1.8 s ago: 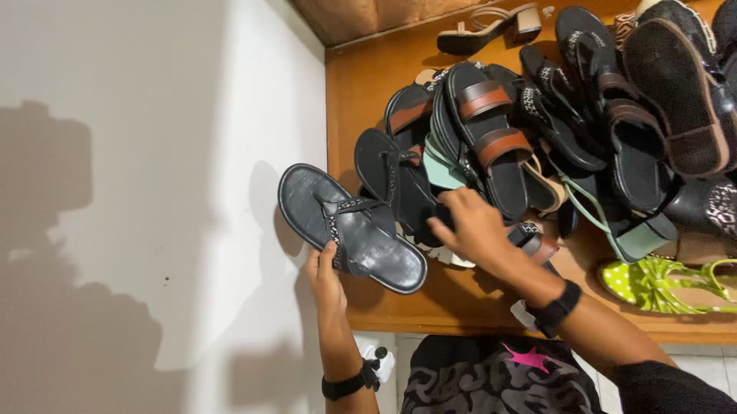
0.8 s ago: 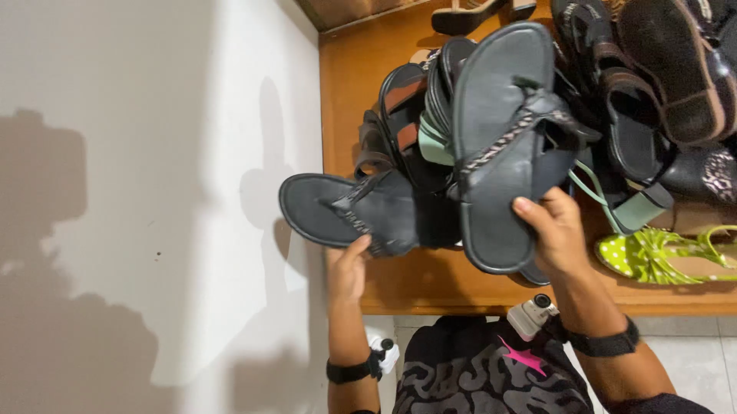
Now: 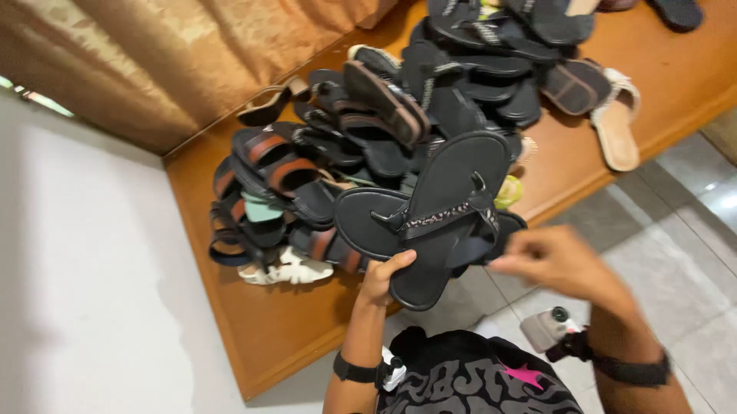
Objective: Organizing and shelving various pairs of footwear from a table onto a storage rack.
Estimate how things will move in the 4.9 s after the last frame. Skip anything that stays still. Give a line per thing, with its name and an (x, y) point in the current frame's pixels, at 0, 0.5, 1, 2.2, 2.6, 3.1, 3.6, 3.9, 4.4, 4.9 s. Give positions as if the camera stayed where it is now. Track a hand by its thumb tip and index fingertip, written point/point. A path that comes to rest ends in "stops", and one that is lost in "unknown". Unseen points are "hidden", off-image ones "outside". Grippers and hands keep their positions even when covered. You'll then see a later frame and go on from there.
black flip-flop with speckled strap: (386, 224) (480, 218) (510, 216) outside outside hidden hidden hidden hidden hidden
black flip-flop with speckled strap: (451, 219) (538, 270) (552, 191) outside outside hidden hidden hidden hidden hidden
left hand: (410, 254)/(417, 241) (448, 212)/(478, 220) (460, 176)/(501, 176) outside outside unknown
right hand: (506, 252)/(515, 257) (620, 224)/(612, 213) (640, 234)/(647, 221) outside outside unknown

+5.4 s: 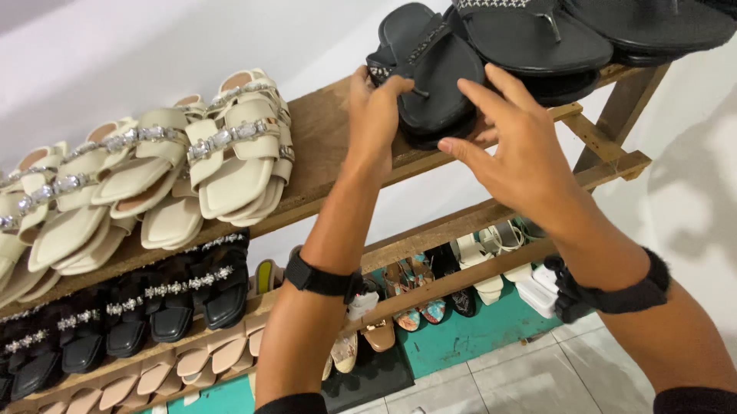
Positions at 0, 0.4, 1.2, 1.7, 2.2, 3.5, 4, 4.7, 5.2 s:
black flip-flop with speckled strap: (431, 69) (436, 69) (412, 76) hidden hidden hidden hidden hidden hidden
left hand: (407, 87)/(369, 69) (416, 91)/(371, 59) (369, 193)/(334, 138) outside outside outside outside outside outside
right hand: (441, 147)/(462, 83) (444, 152)/(468, 88) (471, 197)/(485, 153) (326, 365)/(325, 363) outside outside outside outside outside

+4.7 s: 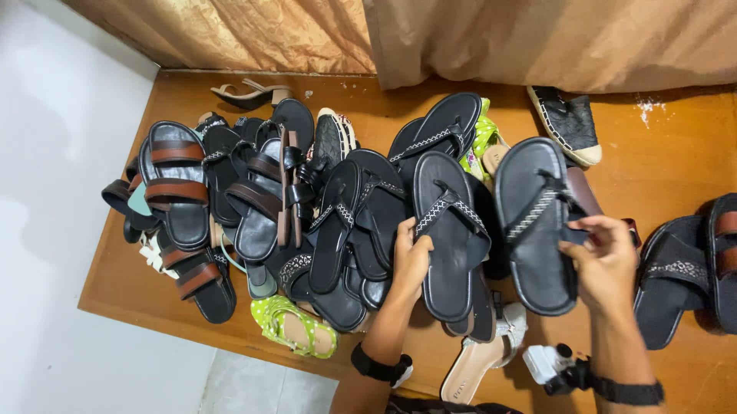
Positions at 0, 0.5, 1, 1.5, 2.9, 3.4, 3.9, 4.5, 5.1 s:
black flip-flop with white cross-stitching: (447, 236) (426, 294) (416, 300) (406, 311) (411, 271) (413, 303) (425, 339) outside outside
black flip-flop with white cross-stitching: (538, 225) (471, 261) (451, 298) (448, 321) (446, 247) (422, 279) (445, 327) outside outside
left hand: (427, 242)/(421, 218) (412, 261)/(420, 227) (410, 265)/(414, 247) (419, 274)/(424, 260) (398, 272)/(398, 234) (373, 253)/(412, 242) (415, 297)/(432, 272) outside outside
right hand: (562, 246)/(586, 222) (515, 283)/(527, 253) (511, 296)/(514, 291) (441, 276)/(443, 237) (499, 335)/(506, 285) (461, 343)/(466, 320) (470, 324)/(488, 298) outside outside

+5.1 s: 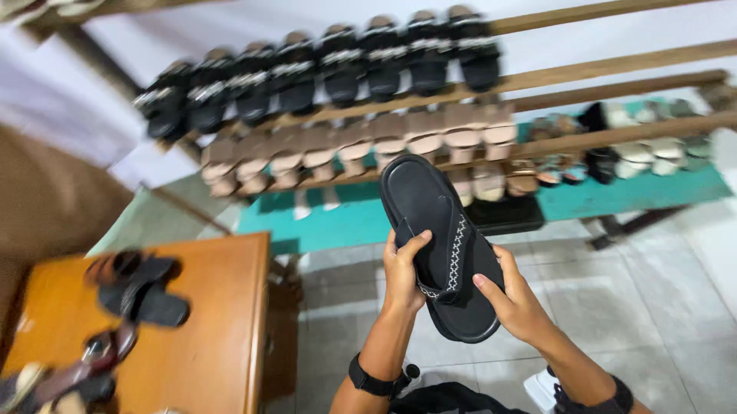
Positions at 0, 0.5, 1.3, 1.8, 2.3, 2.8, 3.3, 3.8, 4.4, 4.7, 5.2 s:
black flip-flop with white cross-stitching: (426, 274) (572, 198) outside outside outside outside outside outside outside outside outside
black flip-flop with white cross-stitching: (440, 247) (612, 177) outside outside outside outside outside outside outside outside outside
left hand: (426, 235)/(419, 216) (607, 149)/(597, 133) outside outside outside outside outside outside outside outside outside
right hand: (476, 279)/(480, 249) (626, 244)/(656, 213) outside outside outside outside outside outside outside outside outside

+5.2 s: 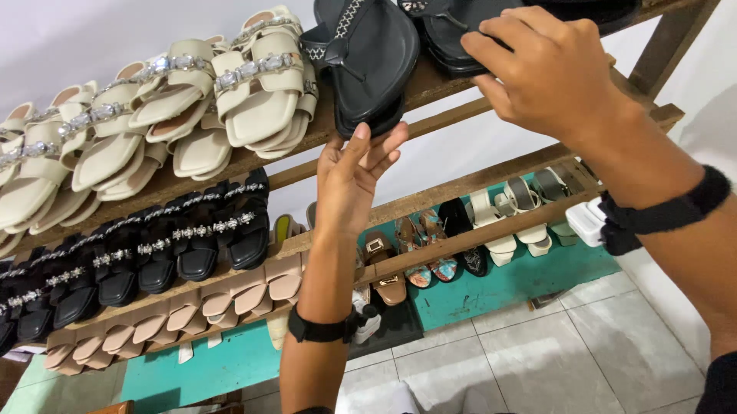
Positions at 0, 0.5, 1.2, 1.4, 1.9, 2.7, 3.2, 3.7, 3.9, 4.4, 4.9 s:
black flip-flop with speckled strap: (455, 64) (450, 67) (458, 66) (458, 66) (458, 66) (458, 66) (457, 58) (459, 55) (457, 53) (470, 55) (471, 53)
black flip-flop with speckled strap: (455, 23) (450, 32) outside outside outside outside outside outside outside outside outside
black flip-flop with white cross-stitching: (371, 115) (374, 104) (381, 107) (380, 104) (363, 95) (373, 82) (375, 57) (379, 57) stops
black flip-flop with white cross-stitching: (368, 52) (368, 46) (365, 46) (359, 39) (341, 24) (342, 28) (357, 27) (361, 27) (361, 26) (367, 23) (366, 29)
left hand: (365, 126)/(379, 120) (373, 114)/(375, 111) (375, 125)/(371, 125) (360, 125)/(351, 128) (353, 113)/(335, 107) (395, 113)/(372, 105) (420, 85)/(404, 50) (423, 89)/(409, 52) (422, 91)/(408, 52) (425, 88)/(411, 56) (410, 53)/(362, 11)
right hand: (476, 77)/(470, 45) (472, 78)/(464, 52) (451, 86)/(441, 29) (412, 81)/(386, 45) (386, 61)/(381, 42) (469, 54)/(459, 14) (491, 55)/(489, 29) (494, 40)/(483, 21) (496, 36)/(487, 17) (513, 49)/(505, 29) (505, 45)/(507, 36)

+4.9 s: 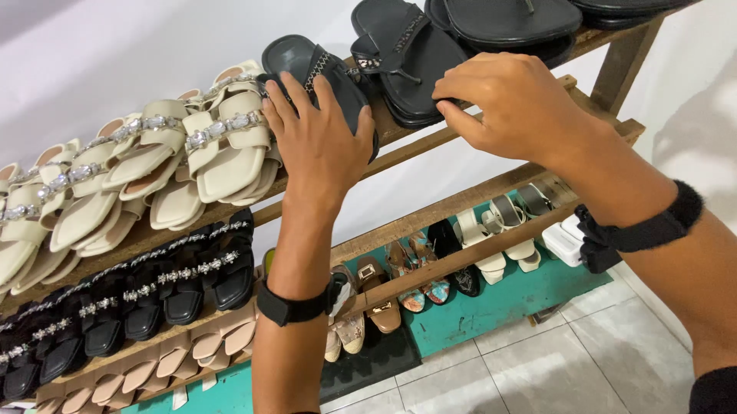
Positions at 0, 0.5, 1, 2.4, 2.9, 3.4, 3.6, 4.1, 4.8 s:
black flip-flop with speckled strap: (415, 113) (411, 113) (415, 116) (425, 100) (425, 100) (425, 100) (425, 100) (425, 100) hidden
black flip-flop with speckled strap: (411, 55) (407, 56) (419, 54) (425, 51) (425, 51) (425, 51) (425, 51) (425, 51) hidden
black flip-flop with white cross-stitching: (334, 121) (331, 122) (335, 119) (345, 100) (345, 100) (345, 100) (345, 100) (345, 100) hidden
black flip-flop with white cross-stitching: (317, 94) (314, 93) (322, 93) (332, 87) (332, 87) (332, 87) (332, 87) (332, 87) hidden
left hand: (362, 111)/(313, 77) (376, 124)/(319, 88) (391, 133)/(329, 89) (393, 137)/(337, 96) (391, 133)/(337, 92) (397, 127)/(342, 86) (399, 121)/(341, 80) (377, 131)/(316, 85) outside
right hand: (444, 106)/(444, 97) (443, 107)/(440, 93) (452, 105)/(451, 92) (523, 12)/outside unknown

